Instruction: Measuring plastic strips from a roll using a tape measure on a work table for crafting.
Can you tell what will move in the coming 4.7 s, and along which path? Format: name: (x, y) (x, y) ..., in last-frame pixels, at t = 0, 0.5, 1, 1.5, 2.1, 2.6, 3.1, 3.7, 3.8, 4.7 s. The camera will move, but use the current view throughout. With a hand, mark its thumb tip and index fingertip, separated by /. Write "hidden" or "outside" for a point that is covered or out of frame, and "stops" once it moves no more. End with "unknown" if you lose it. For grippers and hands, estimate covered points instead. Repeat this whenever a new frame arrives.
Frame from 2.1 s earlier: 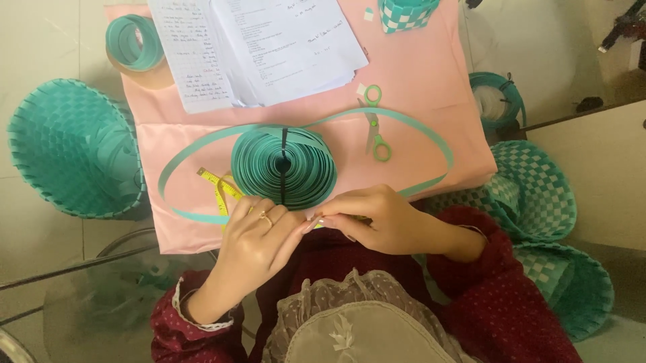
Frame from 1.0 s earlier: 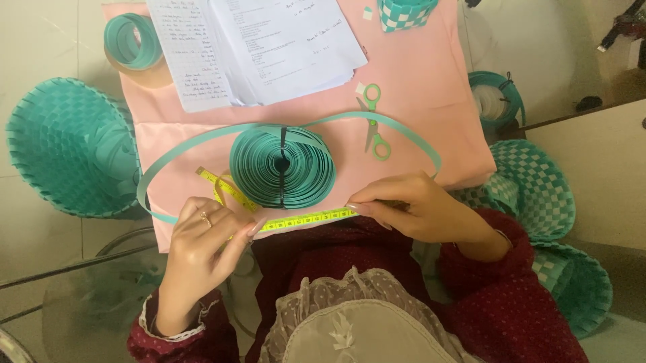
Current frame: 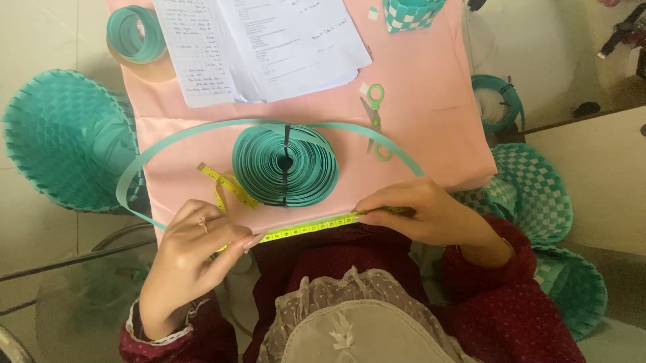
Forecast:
yellow tape measure: (308, 228) (313, 224) (315, 219) (311, 229) (331, 229) stops
long teal strip from large roll: (308, 223) (313, 219) (312, 214) (309, 209) (342, 268) (330, 272) (337, 278) stops
short curled teal strip: hidden hidden hidden hidden hidden hidden hidden (130, 27) (132, 25) (147, 235)
left hand: (254, 240)/(246, 240) (256, 235)/(252, 242) (262, 232)/(263, 225) (215, 241)/(206, 241) (281, 241)/(270, 237) (240, 232)/(237, 231) (162, 174)/(160, 176) (145, 30)/(127, 38) (154, 37)/(133, 25) (128, 246)/(144, 241)
right hand: (368, 221)/(356, 214) (372, 213)/(365, 213) (380, 203)/(373, 203) (421, 186)/(414, 183) (350, 228)/(337, 203) (350, 239)/(341, 221) (348, 238)/(338, 223) (359, 237)/(349, 222) (360, 236)/(350, 222) (500, 194)/(482, 197)

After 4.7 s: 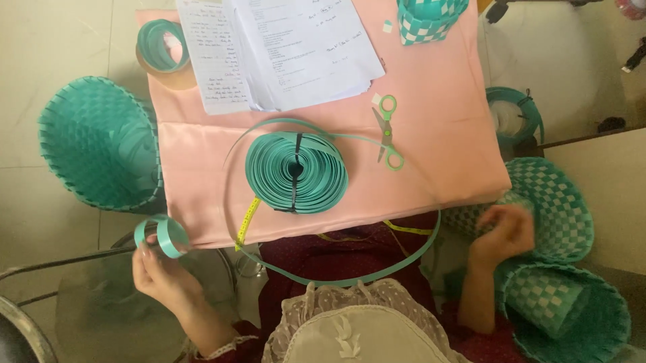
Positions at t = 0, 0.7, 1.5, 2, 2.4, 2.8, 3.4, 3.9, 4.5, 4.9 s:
yellow tape measure: (348, 238) (348, 238) (238, 224) (265, 242) (314, 253) (405, 228) (518, 239) (396, 237) (383, 251) (364, 228)
short curled teal strip: (161, 236) (168, 228) (210, 222) (212, 222) (209, 221) (211, 223) (224, 220) (270, 218) (291, 226) (302, 224)
left hand: (143, 246)/(159, 242) (175, 241)/(156, 229) (230, 229)/(187, 216) (229, 226)/(220, 220) (223, 225)/(167, 213) (221, 224)/(176, 213) (233, 225)/(205, 208) (294, 225)/(251, 203) (313, 229)/(294, 214) (301, 247)/(262, 231)
right hand: (511, 209)/(492, 211) (339, 217)/(338, 205) (253, 259)/(252, 260) (277, 268)/(272, 251) (319, 246)/(314, 241) (420, 217)/(428, 193) (543, 238)/(550, 224) (327, 231)/(329, 206) (310, 230)/(312, 213) (346, 228)/(354, 225)

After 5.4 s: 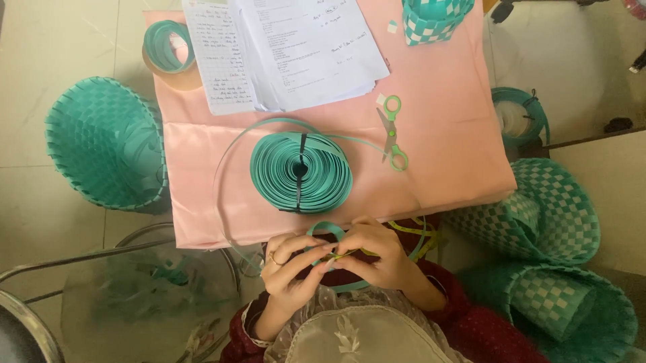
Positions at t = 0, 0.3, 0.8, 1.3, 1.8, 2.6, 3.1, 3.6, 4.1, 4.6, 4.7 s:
yellow tape measure: (363, 253) (359, 253) (345, 248) (321, 227) (326, 231) (324, 236) (328, 235) (326, 236) (345, 253) (354, 261) (350, 261)
short curled teal strip: (327, 236) (330, 230) (343, 237) (367, 227) (372, 229) (373, 235) (376, 234) (374, 235) (360, 245) (348, 244) (343, 241)
left hand: (329, 260)/(329, 248) (327, 256)/(330, 252) (303, 249)/(302, 255) (269, 217)/(276, 228) (276, 221)/(280, 235) (269, 223)/(275, 242) (271, 223)/(278, 239) (269, 224)/(277, 242) (264, 243)/(265, 238) (347, 260)/(334, 261) (340, 266)/(328, 265)
right hand: (331, 259)/(339, 257) (330, 260)/(334, 254) (352, 254)/(352, 240) (384, 223)/(383, 216) (383, 223)/(376, 218) (386, 231)/(373, 232) (388, 228)/(377, 230) (386, 226)/(375, 231) (378, 247)/(369, 241) (359, 257)/(347, 253) (361, 258)/(351, 251)

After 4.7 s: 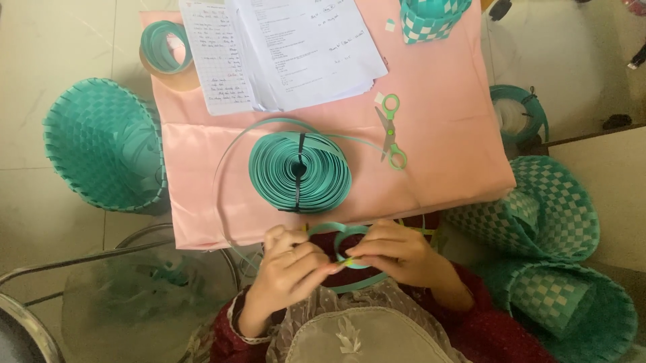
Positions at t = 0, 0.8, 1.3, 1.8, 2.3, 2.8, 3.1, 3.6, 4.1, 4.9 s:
yellow tape measure: (348, 262) (335, 254) (323, 255) (323, 251) (332, 271) (341, 268) (337, 261) (336, 254) (331, 254) (350, 248)
short curled teal strip: (341, 242) (317, 253) (316, 253) (318, 249) (336, 239) (318, 250) (285, 251) (289, 248) (342, 244) (322, 260)
left hand: (338, 267)/(325, 266) (276, 261)/(264, 272) (267, 260)/(257, 271) (270, 252)/(262, 264) (341, 283)/(329, 252) (315, 281)/(306, 280) (282, 274)/(269, 283) (281, 265)/(278, 266) (345, 256)/(343, 247) (326, 245)/(321, 259)
right hand: (359, 259)/(349, 252) (394, 235)/(385, 233) (382, 246)/(377, 239) (380, 240)/(376, 237) (347, 260)/(340, 262) (365, 264)/(357, 256) (395, 247)/(388, 239) (392, 238)/(388, 236) (352, 249)/(346, 250) (374, 232)/(355, 225)

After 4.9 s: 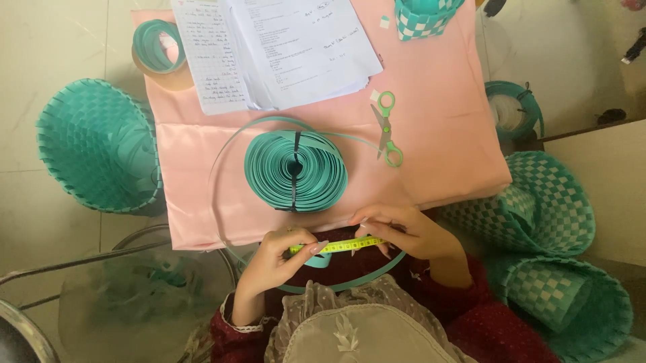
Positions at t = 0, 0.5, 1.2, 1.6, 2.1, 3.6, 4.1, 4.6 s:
yellow tape measure: (345, 245) (341, 248) (341, 248) (339, 245) (339, 244) (360, 207) (364, 205) (366, 202)
short curled teal strip: (318, 257) (315, 263) (314, 261) (313, 260) (313, 259) (112, 63) (150, 46) (150, 46)
left hand: (321, 243)/(317, 256) (315, 241)/(311, 257) (314, 239)/(311, 253) (312, 236)/(309, 251) (312, 235)/(310, 250) (101, 60)/(93, 49) (173, 84)/(113, 39) (212, 171)/(205, 144)
right hand: (369, 229)/(350, 222) (362, 255)/(349, 239) (365, 254)/(351, 234) (370, 231)/(351, 216) (368, 230)/(350, 219) (464, 171)/(468, 166) (462, 168)/(465, 166) (462, 150)/(467, 143)

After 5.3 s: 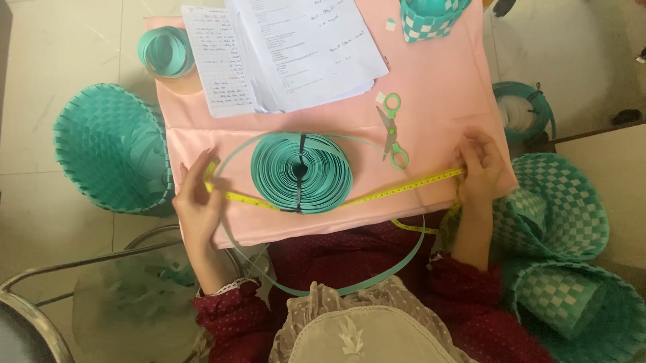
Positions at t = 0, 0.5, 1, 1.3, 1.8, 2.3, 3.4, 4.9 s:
yellow tape measure: (373, 196) (370, 197) (390, 202) (347, 204) (329, 222) (330, 234) (418, 193) (406, 179)
long teal strip from large roll: (351, 288) (344, 285) (294, 279) (282, 271) (286, 270) (281, 223) (394, 244) (342, 178)
left hand: (225, 184)/(212, 152) (174, 188)/(159, 169) (194, 239)/(175, 230) (236, 246)/(223, 234) (173, 254)/(198, 243) (292, 235)/(288, 208) (350, 214)/(348, 183) (327, 203)/(331, 185)
right hand: (465, 141)/(467, 132) (467, 141)/(469, 132) (334, 240)/(336, 223) (276, 264)/(260, 240) (334, 230)/(330, 231) (339, 238)/(340, 240) (416, 195)/(418, 188) (401, 184)/(408, 175)

